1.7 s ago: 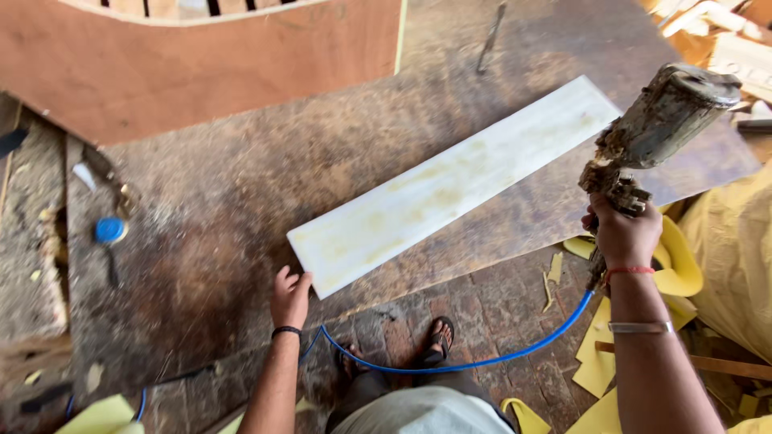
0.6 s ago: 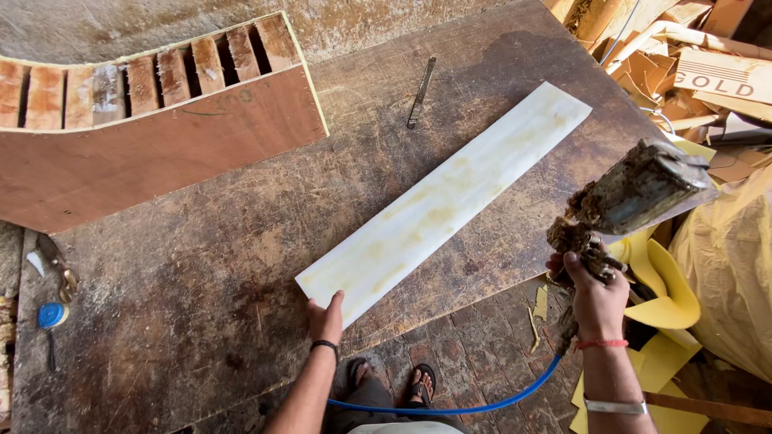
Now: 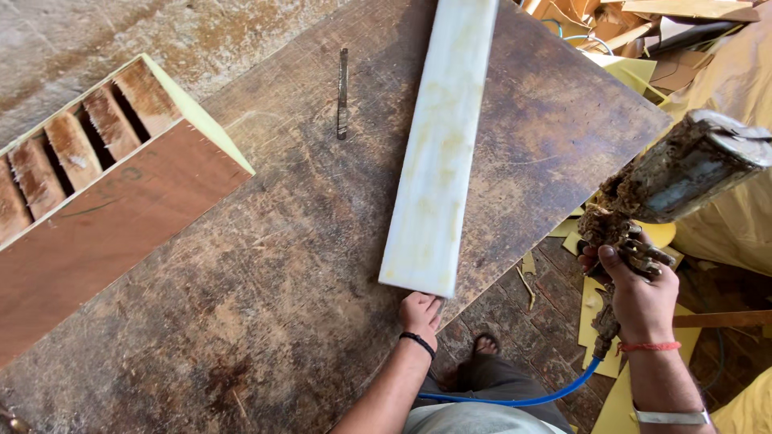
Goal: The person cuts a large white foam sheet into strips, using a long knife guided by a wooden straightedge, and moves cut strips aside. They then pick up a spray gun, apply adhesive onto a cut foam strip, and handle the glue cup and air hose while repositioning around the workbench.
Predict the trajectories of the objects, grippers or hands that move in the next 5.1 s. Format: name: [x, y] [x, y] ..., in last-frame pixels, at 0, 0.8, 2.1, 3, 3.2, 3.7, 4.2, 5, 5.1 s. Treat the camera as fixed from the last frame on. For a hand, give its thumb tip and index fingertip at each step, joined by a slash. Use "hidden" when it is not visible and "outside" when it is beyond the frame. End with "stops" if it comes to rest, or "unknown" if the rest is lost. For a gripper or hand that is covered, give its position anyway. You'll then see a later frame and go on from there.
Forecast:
white foam strip with glue stains: [442, 135] [342, 108] stops
glue-crusted spray gun with metal cup: [633, 207] [657, 130] [292, 151] [361, 100] [361, 109] [313, 145] [14, 127] outside outside
round metal cup lid: [733, 135] [741, 42] [292, 63] hidden hidden hidden outside outside hidden
blue air hose: [531, 401] [671, 297] hidden [287, 414] outside [446, 430] [322, 408] [318, 379] [311, 374]
curved slatted wooden frame: [90, 205] [90, 205] outside [125, 248] [183, 263] [248, 272] stops
left hand: [425, 293]/[433, 293] [541, 242]/[533, 235] [61, 171]/[38, 187] [212, 257]/[142, 254] [288, 259]/[219, 257] [395, 297]/[395, 280] outside [266, 433]/outside outside
right hand: [605, 246]/[608, 231] [649, 174]/[644, 156] [309, 197]/[309, 184] [383, 147]/[374, 129] [389, 164]/[375, 144] [346, 198]/[327, 182] [113, 196]/[97, 164] [76, 197]/[79, 185] [42, 182]/[41, 165]

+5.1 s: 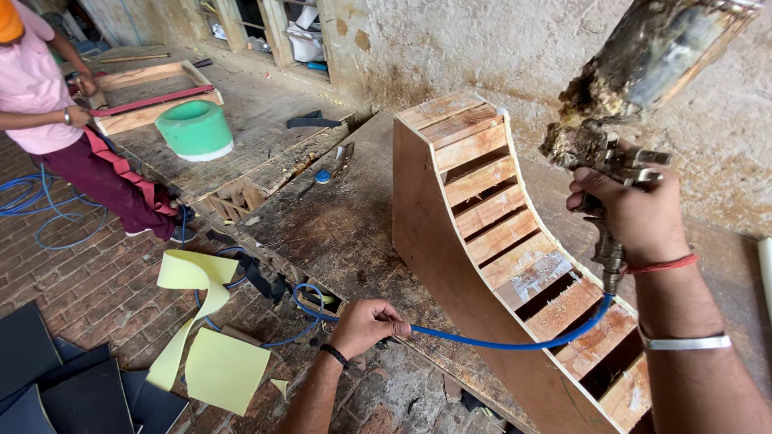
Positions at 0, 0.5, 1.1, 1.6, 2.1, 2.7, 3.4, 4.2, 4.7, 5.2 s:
glue-crusted spray gun with metal cup: [603, 121] [534, 62] [580, 51] [601, 86] [594, 77] [624, 154] [651, 177] [653, 217] [666, 234] [657, 248]
round metal cup lid: hidden hidden hidden hidden hidden [734, 27] [765, 58] [750, 114] [752, 131] [751, 144]
blue air hose: [489, 344] [465, 316] [478, 306] [503, 338] [490, 329] [511, 375] [523, 393] [540, 424] outside outside
left hand: [408, 329]/[400, 325] [402, 319]/[396, 316] [417, 311]/[410, 310] [436, 326]/[428, 322] [424, 330]/[417, 326] [438, 354]/[428, 342] [445, 366]/[434, 354] [464, 385]/[452, 367] [481, 400]/[467, 380] [485, 412]/[469, 390]
right hand: [582, 172]/[587, 168] [533, 114]/[534, 104] [571, 101]/[575, 101] [595, 141]/[593, 140] [582, 126]/[585, 118] [612, 203]/[614, 196] [636, 230]/[638, 225] [639, 268]/[642, 265] [655, 291]/[657, 270] [654, 302]/[654, 279]

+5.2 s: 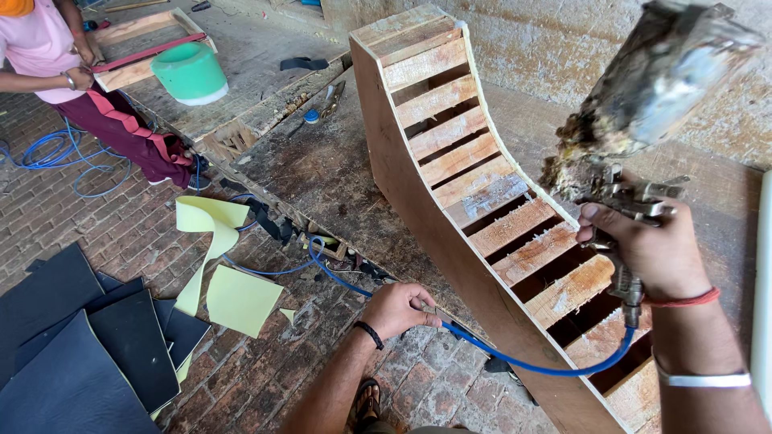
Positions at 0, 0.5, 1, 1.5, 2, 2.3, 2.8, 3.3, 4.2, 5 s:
glue-crusted spray gun with metal cup: [603, 154] [606, 172] [617, 173] [615, 195] [620, 213] [618, 219] [622, 234] [643, 247] [705, 311] [372, 328]
round metal cup lid: [706, 24] [691, 56] [704, 54] [682, 83] [682, 107] [696, 107] [707, 130] [758, 147] outside [308, 324]
blue air hose: [495, 353] [501, 364] [501, 364] [509, 371] [512, 379] [513, 387] [506, 408] [480, 415] outside [374, 427]
left hand: [439, 322]/[428, 306] [447, 330]/[436, 311] [449, 332]/[440, 315] [460, 341]/[451, 321] [465, 348]/[456, 324] [466, 351]/[457, 327] [458, 359]/[451, 333] [446, 374]/[443, 348] [469, 396]/[462, 369] [327, 379]/[321, 265]
right hand: [592, 210]/[600, 189] [595, 227]/[598, 213] [602, 227]/[604, 219] [609, 252]/[621, 235] [614, 269]/[615, 263] [613, 273]/[616, 255] [609, 292]/[608, 290] [612, 306]/[620, 305] [665, 364]/[675, 352] [401, 370]/[388, 336]

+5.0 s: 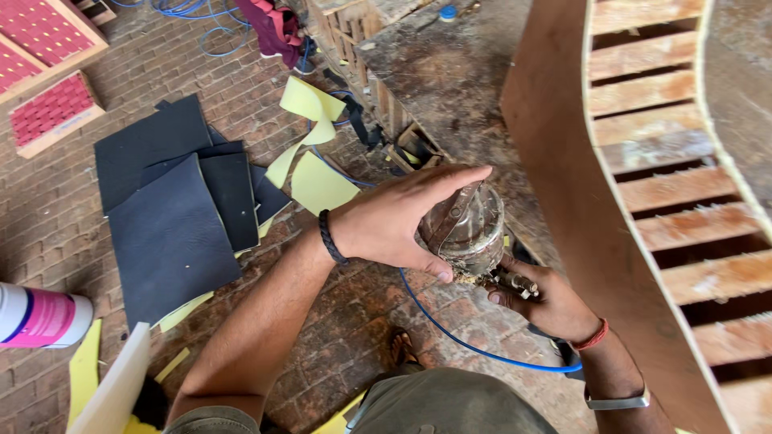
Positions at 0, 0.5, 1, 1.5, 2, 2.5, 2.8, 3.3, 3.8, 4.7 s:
glue-crusted spray gun with metal cup: [476, 251] [401, 194] [400, 130] [472, 79] [459, 45] [287, 59] [185, 135] [49, 182] outside outside
round metal cup lid: [461, 217] [357, 136] outside [396, 69] [411, 48] hidden hidden hidden hidden hidden
blue air hose: [452, 338] [386, 271] [353, 186] [348, 155] [343, 126] [296, 169] [263, 214] [150, 250] [23, 254] outside
left hand: [451, 277]/[485, 162] [367, 183]/[372, 115] [278, 20]/[295, 20] [387, 78]/[406, 97] [384, 106]/[393, 115] [224, 197]/[233, 195] [175, 297]/[185, 291] [72, 375]/[82, 371] outside outside
right hand: [495, 299]/[489, 264] [416, 232]/[414, 205] [399, 153]/[400, 138] [447, 107]/[454, 102] [438, 71]/[446, 65] [298, 89]/[297, 83] [214, 157]/[208, 150] [80, 203]/[71, 192] outside outside

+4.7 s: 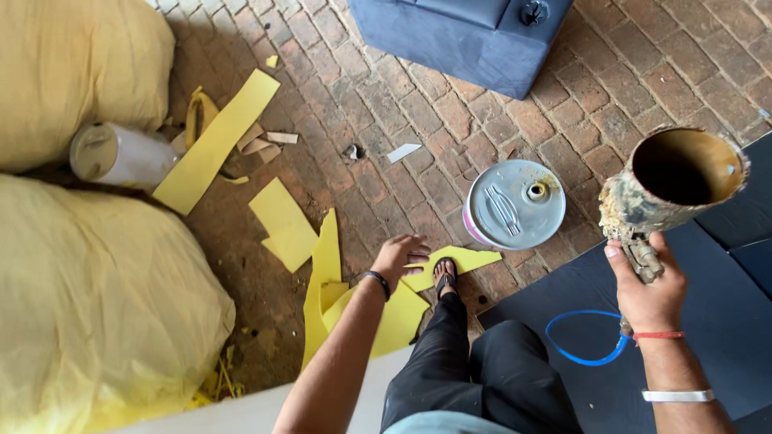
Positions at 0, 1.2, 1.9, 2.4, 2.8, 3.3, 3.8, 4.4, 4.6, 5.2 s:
glue-crusted spray gun with metal cup: [645, 207] [590, 218] [459, 152] [411, 146] [415, 150] [435, 185] [434, 196] [435, 199] [433, 200] [408, 167]
blue air hose: [567, 354] [549, 256] hidden hidden hidden hidden hidden hidden hidden [512, 208]
pink and white adhesive can: [509, 207] [506, 220] [363, 136] [331, 121] [346, 130] [353, 156] [356, 157] [359, 153] [359, 151] [343, 124]
left hand: [417, 238]/[423, 242] [489, 196]/[489, 202] [355, 117]/[356, 121] [327, 102]/[330, 113] [363, 126]/[367, 133] [414, 190]/[413, 188] [417, 199]/[412, 191] [418, 197]/[412, 187] [415, 195]/[409, 187] [348, 134]/[354, 140]
right hand: [609, 244]/[628, 230] [566, 232]/[583, 224] [458, 175]/[472, 159] [421, 164]/[429, 152] [425, 165]/[431, 153] [445, 196]/[448, 184] [445, 211]/[447, 198] [448, 216]/[448, 201] [450, 217]/[447, 201] [421, 180]/[423, 167]

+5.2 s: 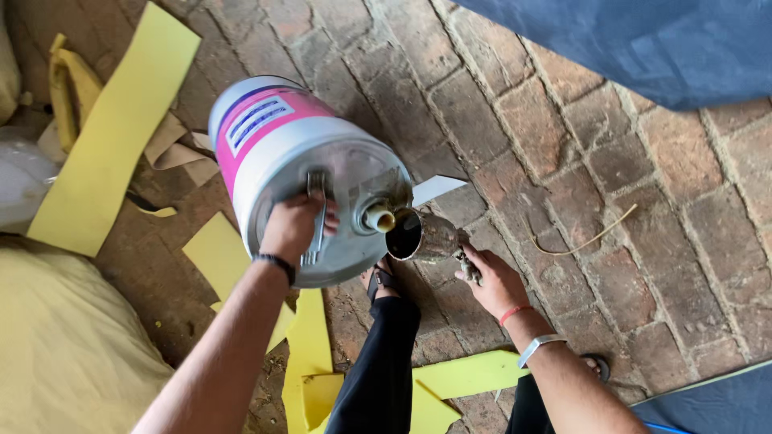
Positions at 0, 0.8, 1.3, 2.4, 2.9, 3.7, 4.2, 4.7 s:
glue-crusted spray gun with metal cup: [434, 241] [436, 170] [435, 184] hidden outside outside outside outside
blue air hose: [661, 427] [525, 363] [513, 396] outside outside outside outside outside
pink and white adhesive can: [308, 181] [190, 127] [181, 124] hidden hidden hidden hidden hidden
left hand: [320, 198]/[332, 206] [141, 111]/[132, 98] [235, 233]/[224, 212] outside outside outside outside outside
right hand: [458, 272]/[463, 244] [437, 201]/[454, 166] [436, 225]/[444, 197] unknown

